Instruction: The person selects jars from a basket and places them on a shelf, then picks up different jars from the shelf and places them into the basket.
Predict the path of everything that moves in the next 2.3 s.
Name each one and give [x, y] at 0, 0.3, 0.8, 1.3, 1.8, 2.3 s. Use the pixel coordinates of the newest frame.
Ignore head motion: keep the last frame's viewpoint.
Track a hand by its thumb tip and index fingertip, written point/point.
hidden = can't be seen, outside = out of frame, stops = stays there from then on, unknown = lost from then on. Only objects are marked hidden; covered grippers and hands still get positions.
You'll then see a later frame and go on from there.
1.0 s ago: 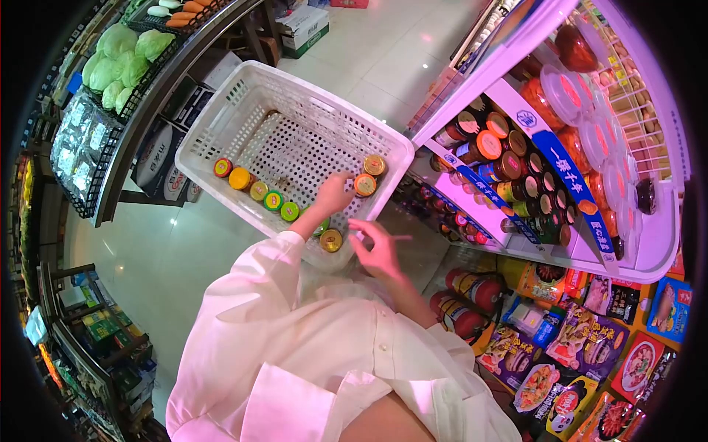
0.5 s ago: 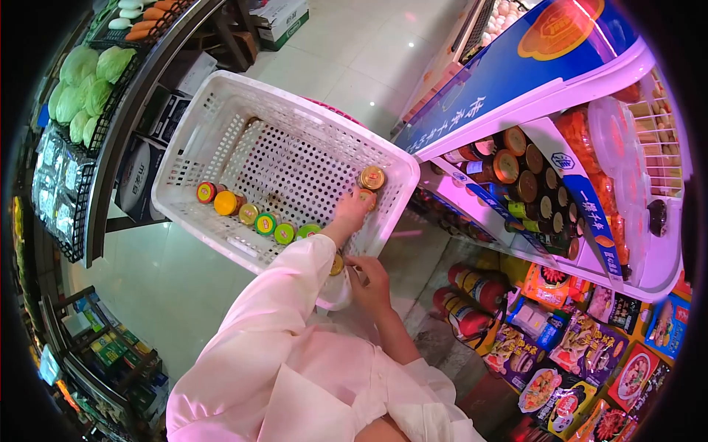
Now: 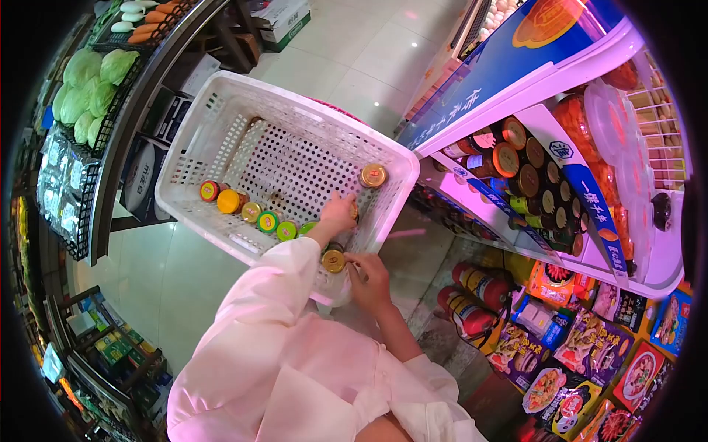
dark sauce jar with orange lid: [350, 210] [324, 224] [326, 270] [373, 286] [389, 277] [431, 284]
left hand: [355, 223]/[354, 200] [326, 236]/[314, 205] [334, 298]/[317, 248] [386, 300]/[379, 248] [394, 270]/[392, 238] [433, 315]/[438, 254]
right hand: [351, 266]/[348, 255] [347, 263]/[353, 236] [325, 284]/[340, 245] [355, 314]/[364, 264] [410, 292]/[392, 260] [395, 312]/[424, 262]

